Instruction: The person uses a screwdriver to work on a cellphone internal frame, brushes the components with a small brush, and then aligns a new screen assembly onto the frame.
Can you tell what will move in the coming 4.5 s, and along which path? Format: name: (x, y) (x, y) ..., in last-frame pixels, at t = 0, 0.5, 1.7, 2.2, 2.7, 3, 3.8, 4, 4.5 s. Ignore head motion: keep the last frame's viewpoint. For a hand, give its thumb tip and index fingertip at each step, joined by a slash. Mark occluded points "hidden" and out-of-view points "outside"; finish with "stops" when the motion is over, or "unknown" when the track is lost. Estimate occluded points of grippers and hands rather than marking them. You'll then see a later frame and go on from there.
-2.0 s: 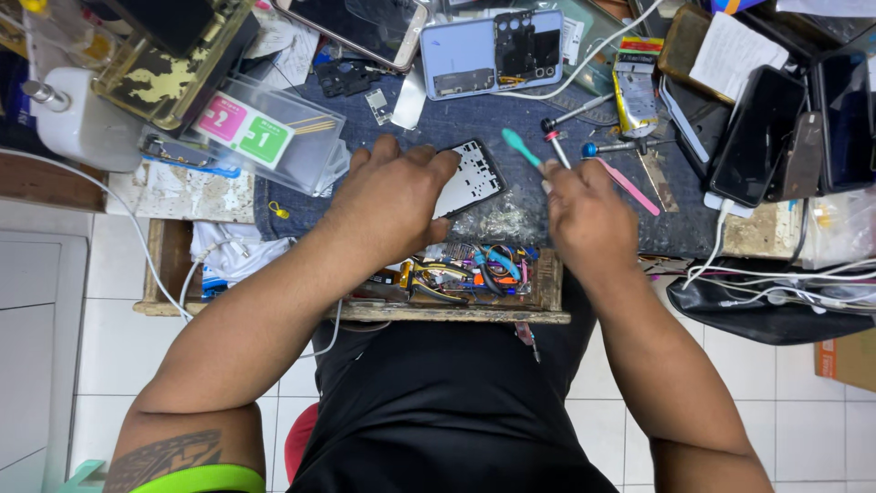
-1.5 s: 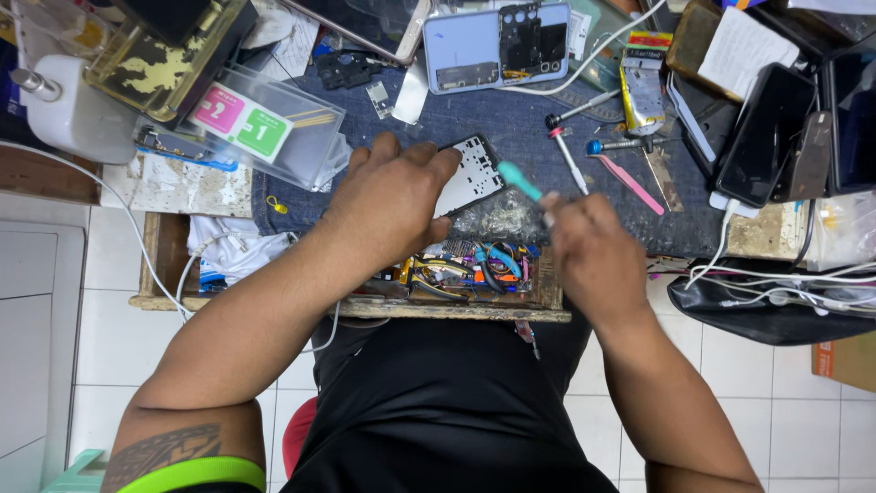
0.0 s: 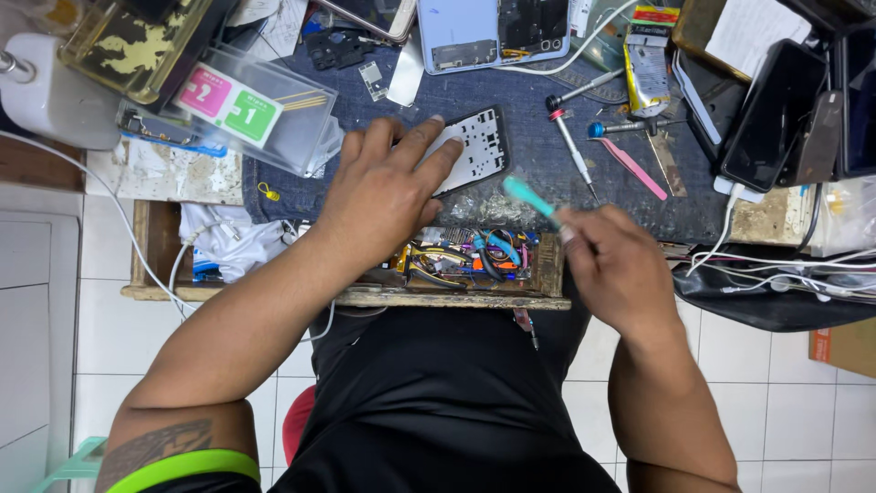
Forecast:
phone internal frame: (460, 153) (461, 154) (458, 164) (444, 159) (436, 158) (445, 162) (470, 143) (464, 147) (407, 182)
teal toothbrush: (550, 212) (490, 237) (471, 241) (443, 253) (436, 242) (425, 253) (698, 134) (756, 90) (683, 91)
left hand: (431, 212)/(456, 143) (435, 212)/(461, 143) (432, 177)/(433, 145) (435, 163)/(427, 130) (428, 164)/(420, 133) (434, 165)/(426, 134) (453, 152)/(451, 109) (458, 143)/(455, 106) outside
right hand: (565, 229)/(564, 209) (523, 250)/(512, 229) (499, 265)/(492, 236) (491, 275)/(477, 242) (463, 269)/(454, 239) (459, 272)/(449, 244) (681, 178)/(696, 153) (717, 119)/(752, 90) (623, 162)/(631, 151)

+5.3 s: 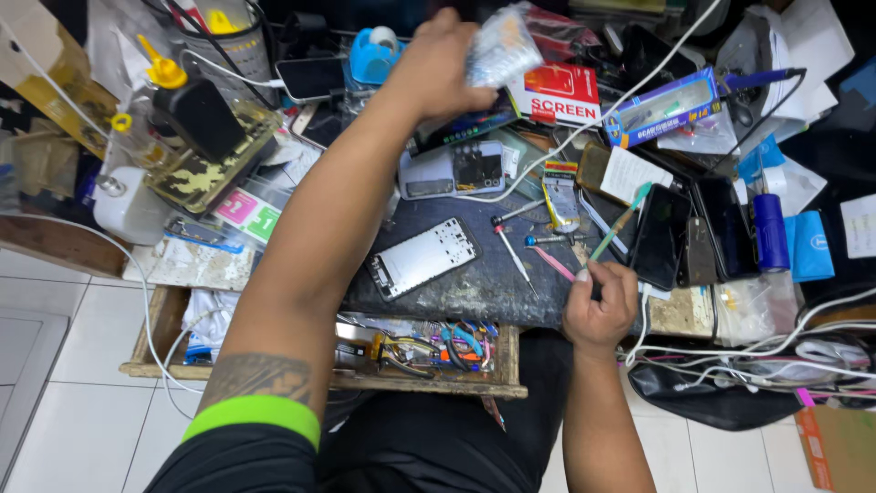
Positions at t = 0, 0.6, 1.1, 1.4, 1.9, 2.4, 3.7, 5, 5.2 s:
teal toothbrush: (615, 230) (569, 163) stops
bubble wrap sleeve: (501, 48) (396, 153) (430, 182) (435, 181) (423, 150) hidden hidden hidden hidden
replacement phone screen assembly: hidden hidden hidden hidden (463, 207) (494, 202) (510, 256) (530, 248) (526, 256)
left hand: (489, 98)/(476, 36) (384, 144)/(428, 121) (407, 158)/(473, 158) (397, 176)/(468, 148) (344, 92)/(394, 67) unknown
right hand: (584, 275)/(591, 264) (533, 272)/(547, 258) (454, 258)/(462, 239) (473, 256)/(470, 254) (493, 240)/(489, 234) (524, 248)/(522, 238) (563, 251)/(567, 254) (551, 284)/(531, 209) (542, 293)/(530, 216)

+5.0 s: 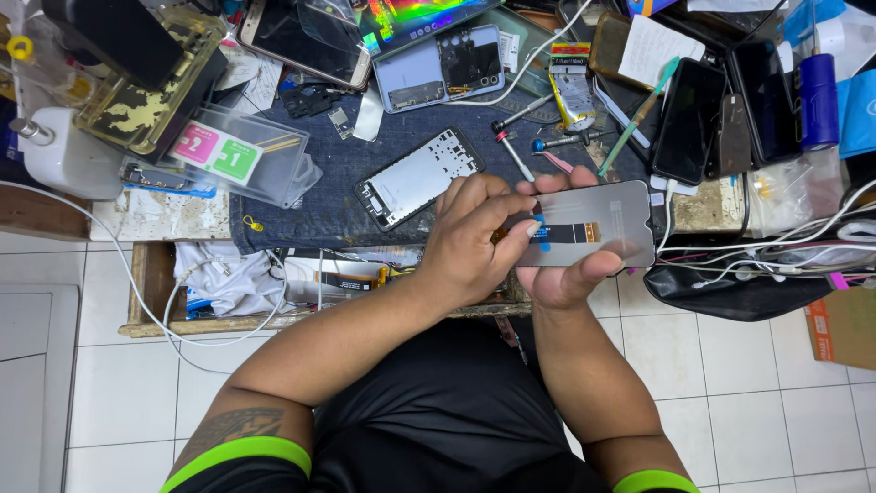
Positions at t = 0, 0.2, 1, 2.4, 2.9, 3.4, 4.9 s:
replacement phone screen assembly: (580, 226) (577, 236) (573, 248) (571, 217) (569, 212) (557, 204) (571, 196)
left hand: (533, 229)/(527, 202) (531, 232)/(530, 208) (533, 234)/(539, 217) (522, 247)/(536, 218) (531, 269)/(546, 245) (527, 266)/(528, 245) (506, 284)/(546, 277)
right hand: (614, 270)/(574, 174) (604, 283)/(573, 182) (593, 289)/(570, 191) (549, 222)/(571, 172) (554, 215)/(583, 166) (553, 258)/(563, 167) (642, 209)/(565, 156)

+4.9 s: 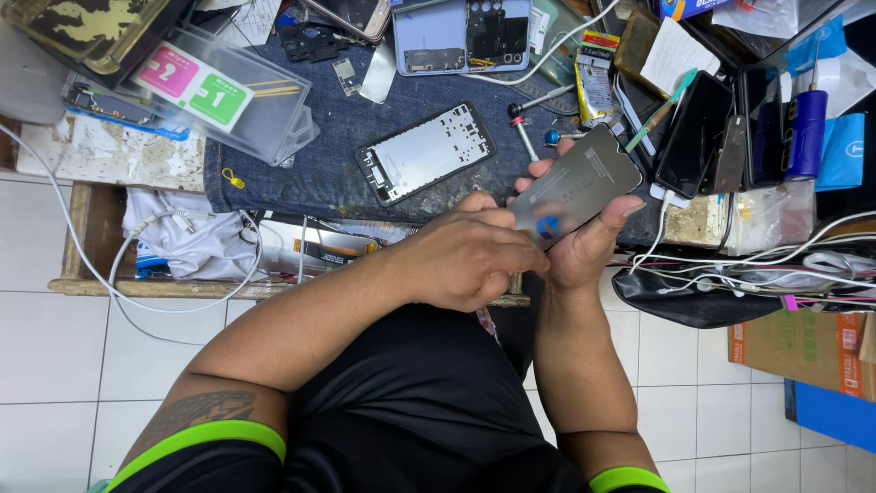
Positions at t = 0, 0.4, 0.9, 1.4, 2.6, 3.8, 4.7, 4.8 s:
phone internal frame: (424, 153) (424, 153) (424, 153) (424, 153) (424, 153) (442, 125) (415, 90) (409, 85)
replacement phone screen assembly: (572, 188) (574, 195) (557, 216) hidden (557, 227) (559, 230) (571, 150) (567, 152)
left hand: (500, 274)/(542, 269) (509, 269)/(541, 230) (515, 259)/(511, 199) (573, 367)/(590, 330) (376, 132)/(371, 74) (435, 125)/(417, 115) (369, 68)/(438, 54) (367, 68)/(431, 51)
right hand: (645, 206)/(565, 144) (645, 212)/(576, 151) (633, 219)/(560, 171) (590, 256)/(575, 170) (618, 218)/(539, 190) (612, 215)/(539, 180) (586, 172)/(580, 127) (578, 172)/(579, 127)

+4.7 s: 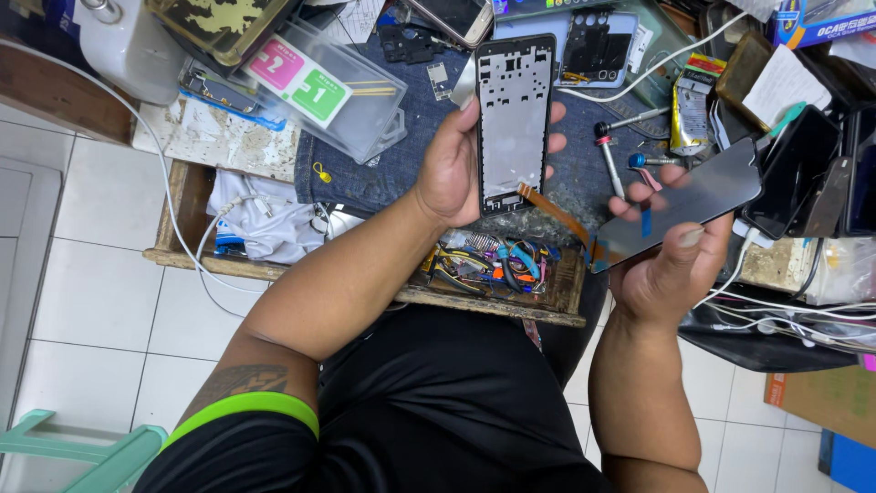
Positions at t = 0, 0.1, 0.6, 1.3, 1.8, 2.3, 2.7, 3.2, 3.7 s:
phone internal frame: (515, 123) (509, 119) (519, 110) (547, 134) (545, 136) (545, 129) (606, 140) (627, 135) (613, 110)
replacement phone screen assembly: (676, 205) (671, 206) (668, 208) (678, 180) (635, 154) (656, 151) (661, 133) (675, 134) (625, 118)
left hand: (470, 95)/(540, 86) (467, 96)/(533, 82) (486, 112)/(517, 91) (529, 171)/(534, 90) (526, 172)/(537, 76) (527, 161)/(539, 69) (584, 189)/(588, 67) (598, 189)/(600, 61) (601, 147)/(601, 57)
right hand: (696, 236)/(686, 179) (686, 234)/(685, 178) (673, 235)/(682, 175) (672, 219)/(682, 152) (613, 206)/(654, 120) (633, 217)/(682, 109) (634, 212)/(689, 85) (643, 210)/(709, 73) (606, 173)/(650, 91)

